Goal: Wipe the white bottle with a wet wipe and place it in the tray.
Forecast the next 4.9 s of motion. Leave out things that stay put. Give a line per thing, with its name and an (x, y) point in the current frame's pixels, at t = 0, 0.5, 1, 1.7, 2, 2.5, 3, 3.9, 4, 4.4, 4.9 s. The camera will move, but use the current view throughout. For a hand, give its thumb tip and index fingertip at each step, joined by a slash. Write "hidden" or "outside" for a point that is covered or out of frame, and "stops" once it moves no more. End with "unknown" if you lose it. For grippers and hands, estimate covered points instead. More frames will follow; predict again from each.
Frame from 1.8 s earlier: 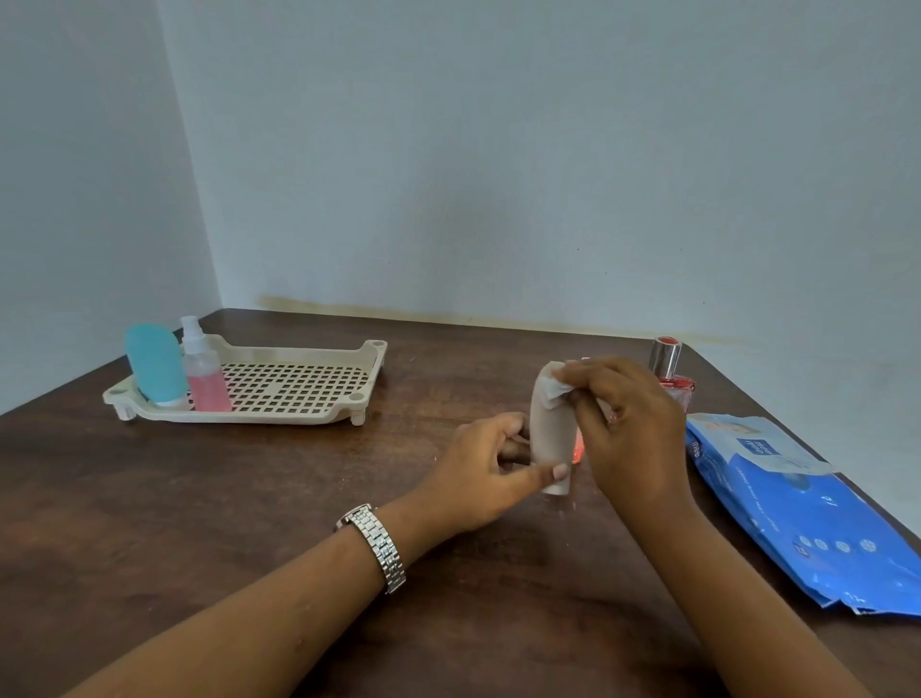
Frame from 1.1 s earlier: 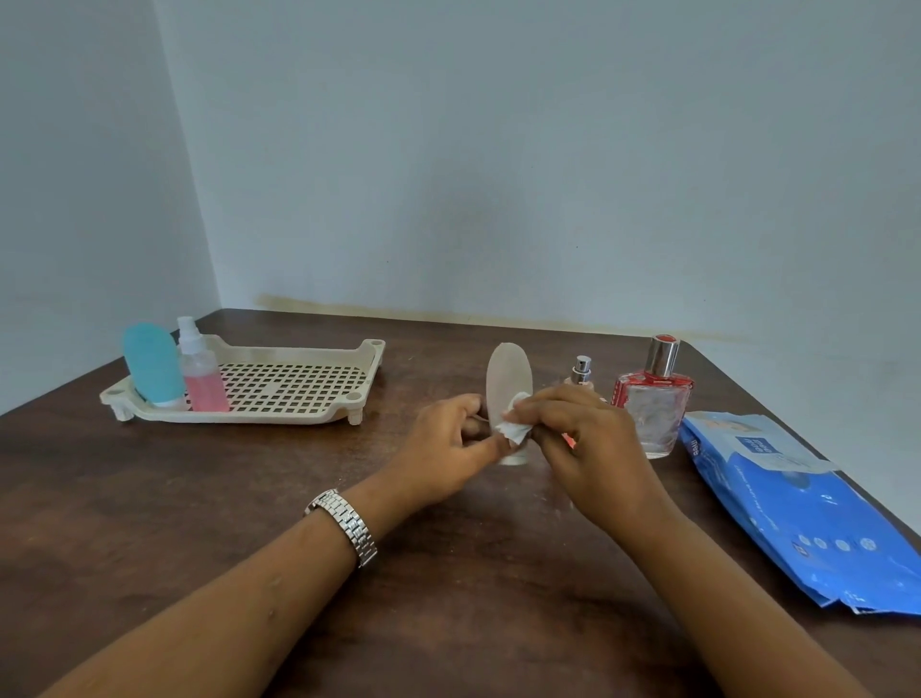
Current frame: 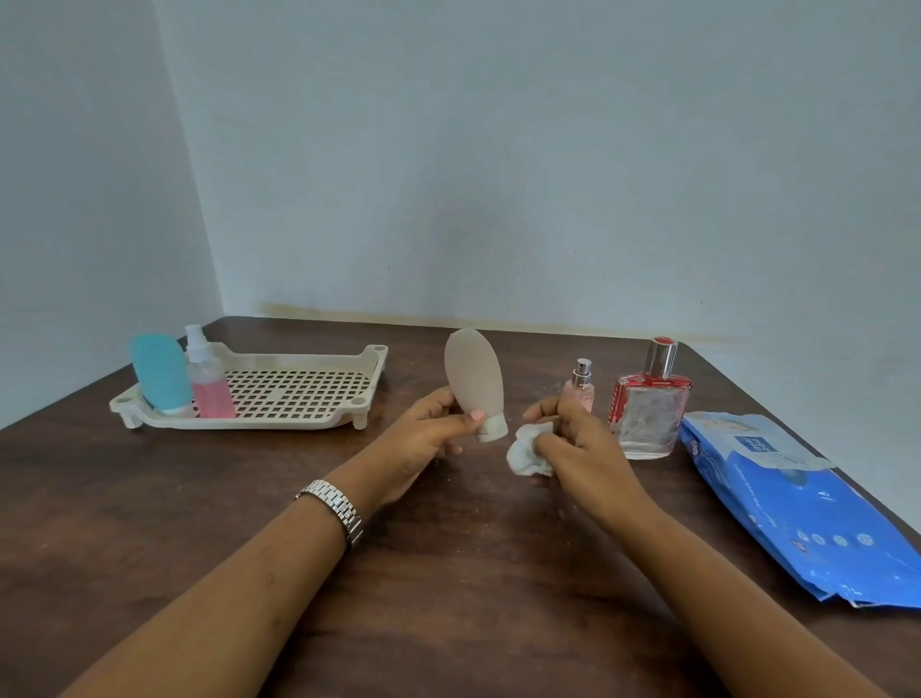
white squeeze bottle: (476, 383) (498, 378) (477, 388) (489, 432) (477, 430) (467, 425) stops
white wet wipe: (527, 450) (522, 455) (518, 459) (514, 484) (517, 492) (513, 477) (501, 451) (489, 436) (486, 459) (470, 449) (461, 455)
left hand: (483, 415)/(489, 393) (496, 413)/(504, 392) (496, 417)/(455, 360) (457, 399)/(425, 369) (449, 384)/(449, 369) (400, 341)/(447, 343) (388, 351)/(458, 343) (392, 350)/(469, 361) (394, 352)/(471, 362) (404, 352)/(479, 365) (408, 351)/(484, 370)
right hand: (531, 437)/(520, 418) (510, 418)/(502, 418) (497, 428)/(518, 418) (499, 458)/(529, 452) (487, 484)/(514, 474) (485, 482)/(493, 467) (492, 452)/(478, 436) (486, 438)/(472, 420) (487, 455)/(472, 444) (486, 451)/(469, 442) (471, 459)/(458, 443)

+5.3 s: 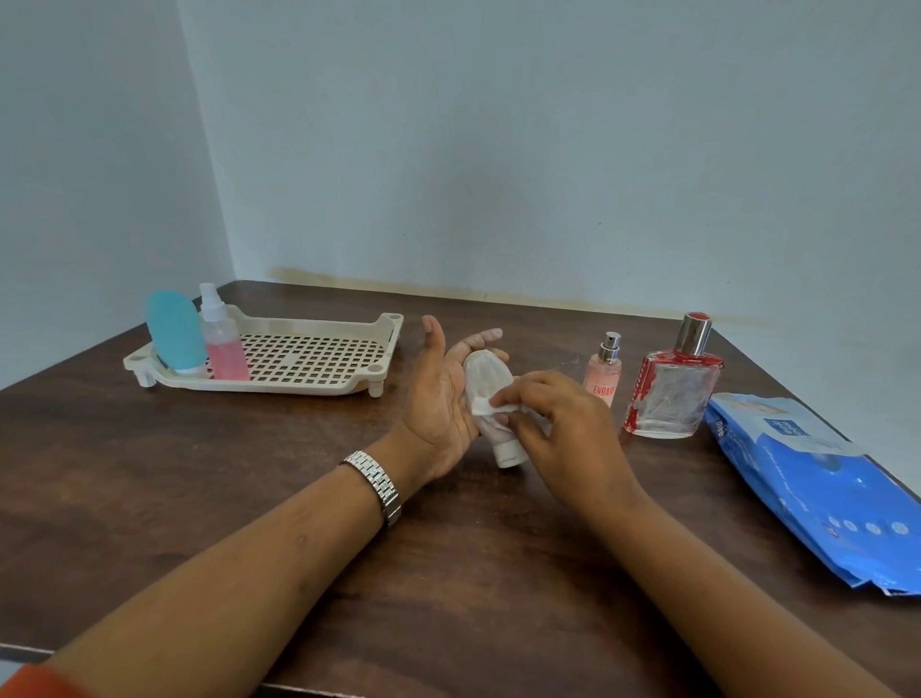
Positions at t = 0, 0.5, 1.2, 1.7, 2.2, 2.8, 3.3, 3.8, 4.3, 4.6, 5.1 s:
white squeeze bottle: (492, 406) (493, 408) (494, 400) (492, 400) (492, 406) (499, 412) (488, 408) (498, 418) (469, 407) (476, 408) (500, 434)
white wet wipe: (488, 409) (492, 411) (477, 444) (478, 449) (523, 418) (528, 398) (493, 435) (502, 382) (468, 433) (485, 432) (510, 377)
left hand: (433, 314)/(507, 337) (435, 316)/(507, 340) (441, 309)/(516, 342) (439, 316)/(511, 337) (437, 317)/(503, 337) (448, 318)/(516, 342) (431, 315)/(505, 343) (480, 312)/(531, 350) (406, 315)/(478, 324) (424, 311)/(508, 333) (456, 325)/(553, 360)
right hand: (504, 414)/(492, 397) (512, 417)/(493, 402) (493, 462)/(480, 451) (500, 471)/(481, 453) (514, 414)/(512, 403) (516, 393)/(516, 381) (502, 441)/(495, 439) (525, 386)/(517, 375) (477, 443)/(465, 421) (497, 418)/(483, 411) (517, 371)/(504, 351)

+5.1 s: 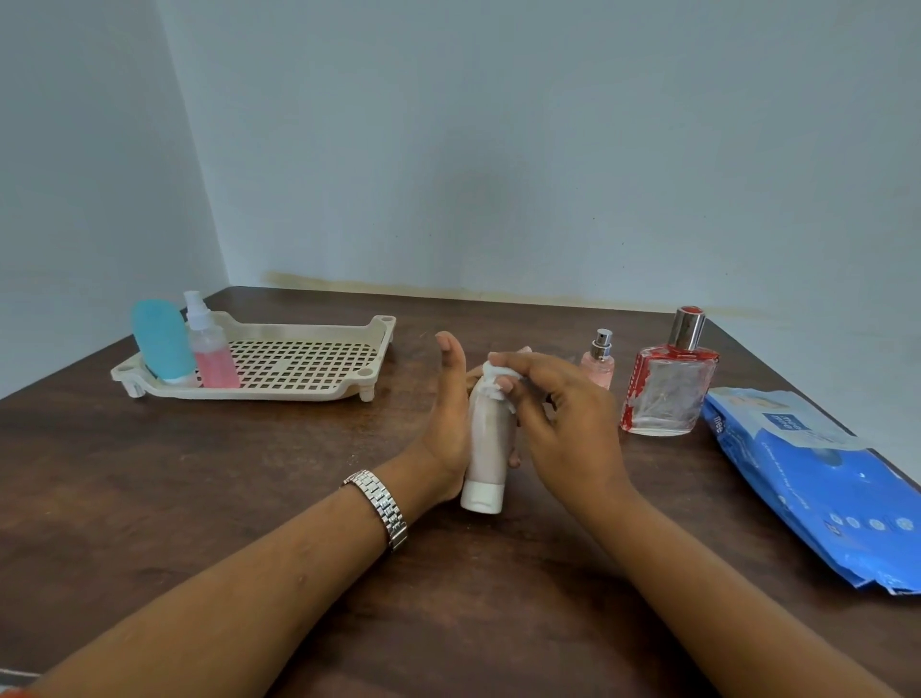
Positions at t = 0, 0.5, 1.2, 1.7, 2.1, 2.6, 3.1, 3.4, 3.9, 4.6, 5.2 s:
white squeeze bottle: (489, 438) (468, 420) (474, 439) (477, 413) (491, 428) (471, 417) (473, 426) (476, 424) (460, 408) (506, 438) (481, 408)
white wet wipe: (498, 379) (467, 442) (468, 379) (466, 423) (506, 369) (467, 438) (470, 420) (480, 406) (475, 412) (507, 373) (465, 415)
left hand: (440, 327)/(543, 360) (411, 331)/(501, 337) (429, 327)/(494, 320) (433, 329)/(511, 348) (458, 341)/(535, 355) (427, 335)/(504, 348) (439, 335)/(512, 355) (452, 338)/(514, 357) (424, 327)/(490, 370) (487, 348)/(563, 374) (416, 317)/(498, 317)
right hand: (505, 372)/(491, 352) (468, 449)/(457, 420) (472, 417)/(451, 391) (483, 442)/(458, 453) (515, 371)/(500, 349) (483, 446)/(462, 429) (483, 426)/(465, 406) (497, 411)/(481, 395) (482, 422)/(474, 402) (528, 372)/(508, 353) (468, 452)/(458, 438)

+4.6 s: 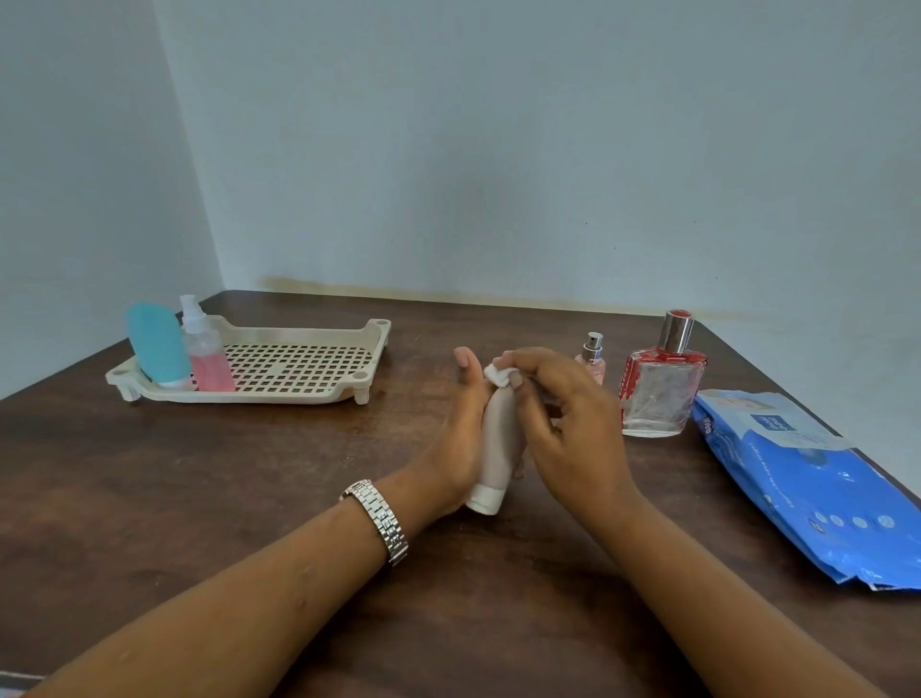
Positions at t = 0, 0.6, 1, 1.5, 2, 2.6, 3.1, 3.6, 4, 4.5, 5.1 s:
white squeeze bottle: (498, 439) (474, 409) (475, 400) (497, 440) (486, 425) (482, 422) (463, 414) (499, 437) (454, 398) (486, 428) (485, 419)
white wet wipe: (499, 376) (458, 417) (450, 444) (511, 372) (512, 389) (496, 389) (458, 413) (520, 378) (455, 423) (503, 389) (517, 389)
left hand: (478, 350)/(555, 376) (410, 320)/(491, 321) (426, 323)/(495, 316) (560, 399)/(480, 314) (490, 357)/(473, 311) (483, 347)/(518, 345) (443, 333)/(492, 340) (490, 355)/(543, 389) (429, 321)/(487, 340) (472, 347)/(530, 370) (462, 338)/(529, 364)
right hand: (520, 374)/(500, 356) (462, 453)/(451, 440) (463, 455)/(446, 452) (522, 374)/(509, 362) (514, 384)/(504, 366) (502, 392)/(496, 371) (470, 417)/(452, 392) (526, 375)/(520, 353) (467, 427)/(451, 399) (512, 389)/(504, 368) (522, 384)/(516, 366)

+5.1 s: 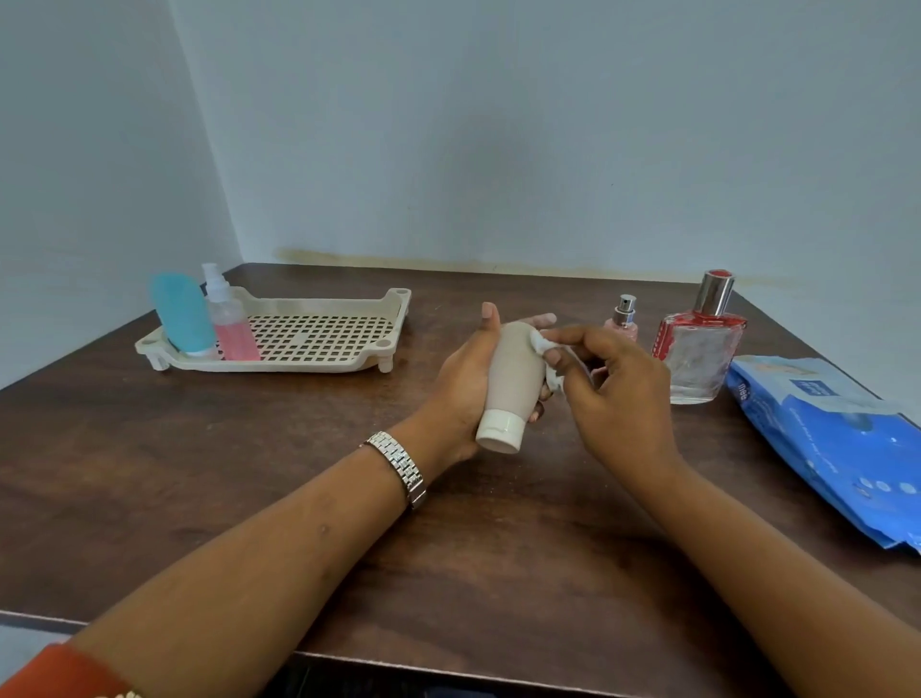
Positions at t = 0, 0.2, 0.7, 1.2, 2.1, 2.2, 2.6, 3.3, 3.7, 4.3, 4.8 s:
white squeeze bottle: (512, 384) (508, 380) (490, 364) (493, 371) (487, 368) (487, 368) (505, 384) (483, 374) (514, 388) (493, 366) (509, 400)
white wet wipe: (545, 353) (544, 357) (522, 380) (498, 394) (569, 350) (556, 350) (584, 332) (497, 357) (542, 343) (475, 389) (503, 352)
left hand: (489, 301)/(557, 328) (483, 299)/(551, 325) (455, 292)/(523, 312) (469, 294)/(533, 327) (466, 289)/(520, 309) (465, 288)/(519, 311) (494, 301)/(547, 332) (458, 290)/(524, 315) (504, 296)/(552, 335) (473, 290)/(537, 317) (507, 313)/(553, 349)
right hand: (551, 348)/(544, 330) (549, 353)/(538, 330) (528, 368)/(514, 351) (508, 385)/(488, 368) (551, 372)/(562, 296) (545, 366)/(544, 327) (570, 329)/(584, 334) (506, 391)/(488, 342) (545, 340)/(538, 309) (503, 390)/(475, 385) (520, 365)/(511, 353)

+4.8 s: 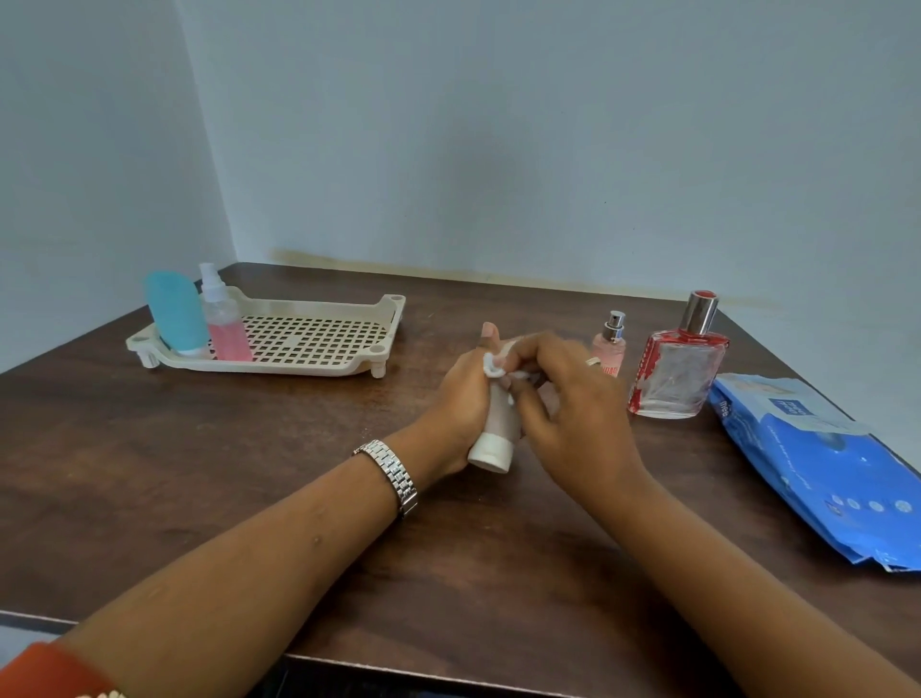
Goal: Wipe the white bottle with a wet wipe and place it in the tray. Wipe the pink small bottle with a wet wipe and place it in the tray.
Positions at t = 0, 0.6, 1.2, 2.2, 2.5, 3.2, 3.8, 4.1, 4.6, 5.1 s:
white squeeze bottle: (501, 410) (476, 368) (523, 405) (439, 340) (326, 306) (276, 321) (264, 317) stops
white wet wipe: (497, 364) (512, 374) (539, 354) (512, 394) (452, 413) (372, 367) (364, 376) (366, 375) (368, 375) (373, 372)
left hand: (501, 325)/(545, 362) (460, 287)/(521, 314) (525, 329)/(540, 350) (445, 325)/(422, 309) (329, 295)/(302, 278) (280, 320)/(278, 285) (261, 290)/(282, 280) (261, 296)/(285, 286) (267, 286)/(283, 276) (278, 278)/(297, 261)
right hand: (513, 377)/(504, 365) (518, 378)/(513, 365) (543, 353)/(536, 337) (513, 387)/(505, 378) (451, 402)/(441, 405) (376, 351)/(368, 347) (366, 361)/(357, 357) (368, 359)/(359, 356) (367, 360)/(360, 358) (372, 356)/(367, 351)

